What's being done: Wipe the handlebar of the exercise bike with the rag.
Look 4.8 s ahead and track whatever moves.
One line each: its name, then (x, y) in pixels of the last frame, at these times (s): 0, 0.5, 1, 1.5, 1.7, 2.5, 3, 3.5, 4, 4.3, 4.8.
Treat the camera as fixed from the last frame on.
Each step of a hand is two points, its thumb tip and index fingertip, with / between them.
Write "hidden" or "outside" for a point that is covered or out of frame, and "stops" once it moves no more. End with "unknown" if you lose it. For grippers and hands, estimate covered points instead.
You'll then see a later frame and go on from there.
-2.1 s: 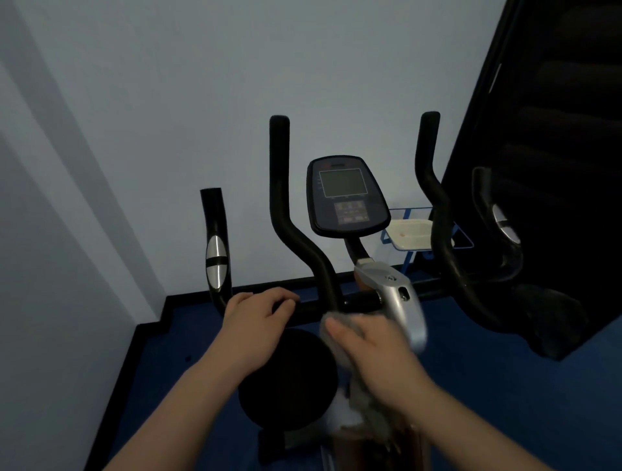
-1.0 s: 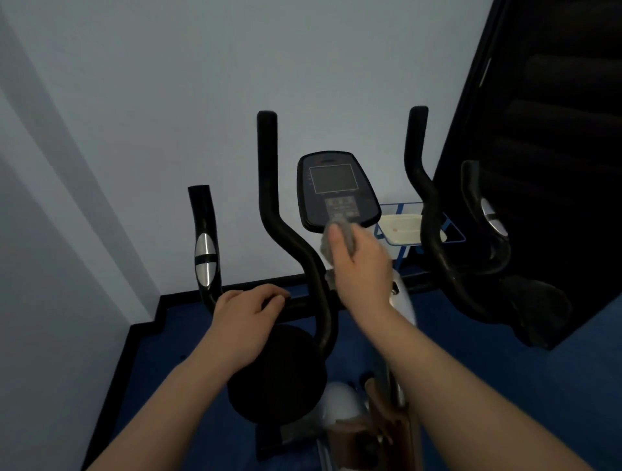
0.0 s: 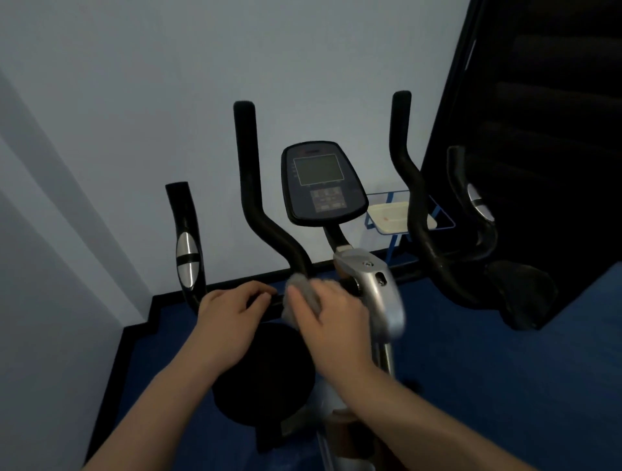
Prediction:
grey rag: (299, 293) (327, 273) (315, 321) (312, 309) (288, 249) (245, 215) (251, 185) (242, 178) (225, 212) (229, 171) (226, 181)
left hand: (264, 290)/(279, 293) (262, 291)/(277, 292) (263, 292)/(278, 293) (264, 292)/(278, 293) (262, 291)/(277, 290) (182, 210)/(184, 186) (187, 213)/(174, 169) (187, 211)/(175, 169) (187, 210)/(176, 169) (186, 211)/(155, 180) (187, 209)/(174, 190)
right hand: (293, 286)/(301, 313) (317, 267)/(317, 281) (307, 312)/(306, 336) (300, 284)/(303, 308) (280, 233)/(293, 254) (226, 199)/(250, 219) (239, 195)/(248, 186) (226, 187)/(235, 183) (214, 210)/(232, 204) (216, 172)/(233, 165) (215, 187)/(227, 179)

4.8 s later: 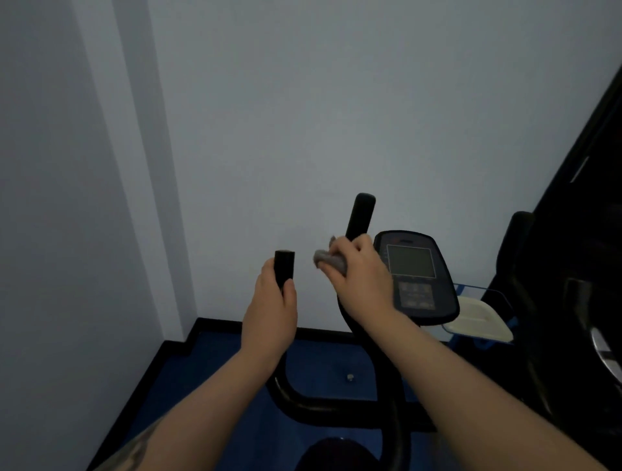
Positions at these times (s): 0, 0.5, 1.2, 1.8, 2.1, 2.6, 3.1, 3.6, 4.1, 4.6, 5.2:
grey rag: (329, 259) (344, 302) (366, 304) (304, 401) (295, 409) (277, 384) (283, 382) (277, 339) (284, 297) (287, 265) (331, 402)
left hand: (289, 277)/(280, 255) (289, 277)/(281, 256) (287, 277)/(276, 255) (285, 276)/(283, 280) (287, 277)/(286, 282) (288, 275)/(289, 282) (289, 282)/(293, 286) (281, 256)/(301, 252) (283, 254)/(302, 252) (267, 238)/(297, 247) (297, 287)/(287, 240)
right hand: (319, 263)/(330, 257) (330, 308)/(339, 303) (358, 295)/(366, 305) (296, 407)/(295, 392) (286, 416)/(288, 401) (262, 377)/(273, 375) (275, 374)/(283, 375) (265, 329)/(280, 329) (283, 286)/(287, 292) (284, 260)/(288, 253) (321, 411)/(318, 384)

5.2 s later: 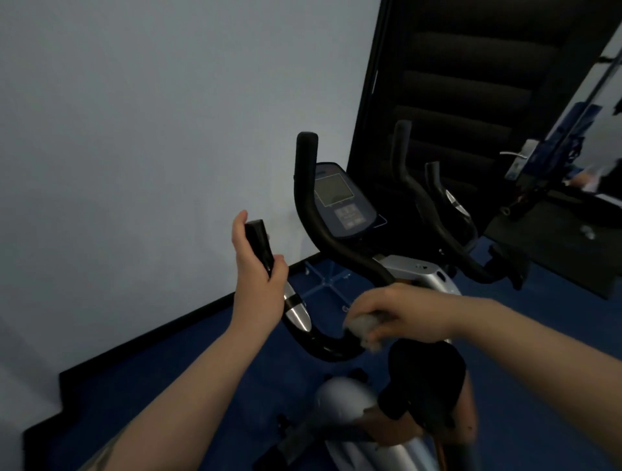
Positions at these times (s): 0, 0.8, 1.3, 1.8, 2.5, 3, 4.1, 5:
grey rag: (364, 327) (364, 331) (321, 344) (332, 346) (404, 231) (385, 274) (410, 276) (343, 241)
left hand: (278, 254)/(246, 209) (275, 256)/(245, 213) (275, 255)/(248, 214) (274, 255)/(248, 213) (276, 256)/(240, 219) (277, 258)/(241, 224) (271, 258)/(247, 221) (264, 224)/(252, 199)
right hand: (362, 339)/(342, 323) (365, 339)/(339, 317) (308, 347)/(324, 337) (322, 360)/(329, 342) (395, 225)/(390, 214) (378, 272)/(368, 257) (404, 277)/(402, 287) (339, 234)/(349, 243)

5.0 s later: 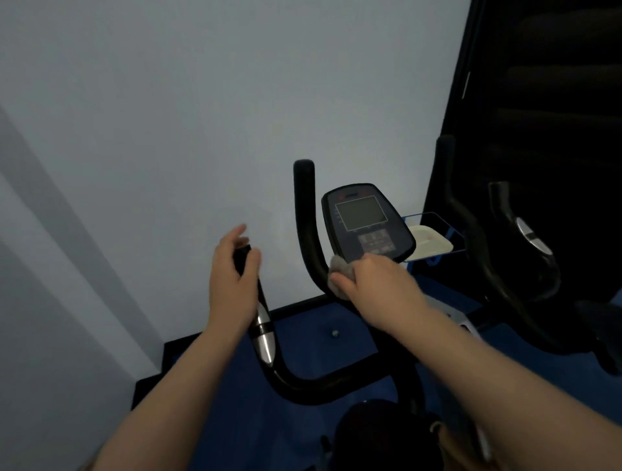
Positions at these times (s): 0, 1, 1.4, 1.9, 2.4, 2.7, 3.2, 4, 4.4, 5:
grey rag: (340, 273) (315, 163) (291, 165) (299, 163) (298, 182) (298, 192) (316, 252) (349, 295) (337, 283) (303, 363)
left hand: (254, 249)/(246, 225) (257, 249)/(254, 240) (258, 250)/(254, 241) (258, 249)/(254, 240) (256, 249)/(254, 240) (257, 250)/(255, 242) (257, 250)/(254, 242) (259, 250)/(250, 244) (249, 247)/(252, 241) (234, 259)/(247, 241)
right hand: (332, 265)/(352, 275) (305, 162)/(313, 168) (287, 168)/(299, 180) (288, 162)/(291, 171) (300, 161)/(303, 154) (301, 172)/(315, 155) (304, 241)/(316, 249) (338, 290)/(343, 271) (325, 264)/(329, 265) (276, 334)/(290, 359)

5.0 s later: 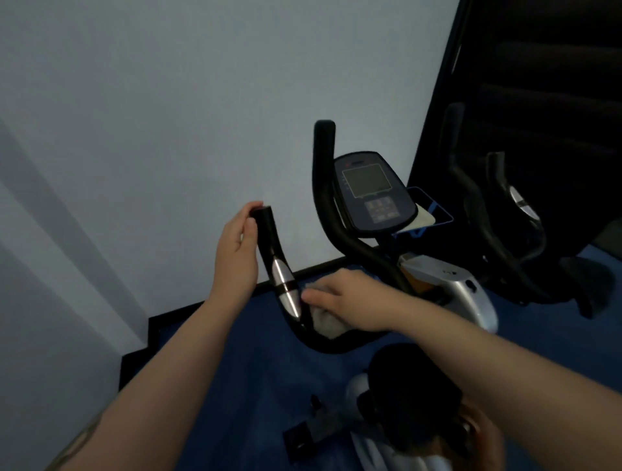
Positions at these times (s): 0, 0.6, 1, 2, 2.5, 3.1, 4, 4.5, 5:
grey rag: (328, 316) (387, 343) (429, 367) (425, 349) (437, 392) (457, 393) (432, 269) (433, 275) (425, 272)
left hand: (252, 219)/(263, 202) (363, 352)/(370, 332) (367, 363)/(392, 358) (367, 363)/(388, 357) (370, 363)/(391, 363) (370, 362)/(390, 361) (397, 276)/(386, 244) (404, 269)/(357, 228) (383, 252)/(367, 219)
right hand: (300, 290)/(314, 312) (371, 346)/(366, 334) (418, 341)/(413, 339) (425, 335)/(420, 324) (434, 370)/(435, 368) (456, 358)/(447, 363) (431, 272)/(420, 263) (425, 279)/(410, 280) (417, 274)/(402, 274)

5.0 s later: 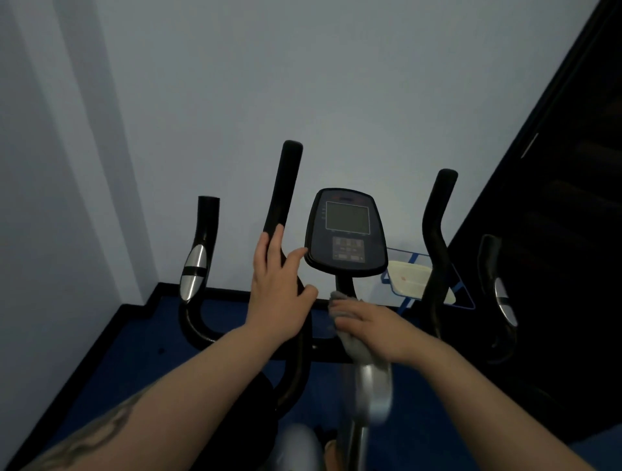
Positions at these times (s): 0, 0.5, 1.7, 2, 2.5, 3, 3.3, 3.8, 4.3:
grey rag: (348, 322) (356, 331) (358, 253) (338, 221) (321, 220) (356, 236) (349, 238) (326, 222) (359, 204)
left hand: (308, 283)/(307, 245) (307, 280)/(305, 244) (283, 257)/(279, 210) (284, 250)/(267, 208) (282, 246)/(268, 207) stops
right hand: (335, 319)/(327, 316) (350, 335)/(348, 318) (357, 232)/(351, 239) (321, 226)/(336, 204) (305, 235)/(310, 209) (344, 246)/(354, 217) (334, 246)/(351, 219) (314, 241)/(315, 210) (343, 203)/(367, 189)

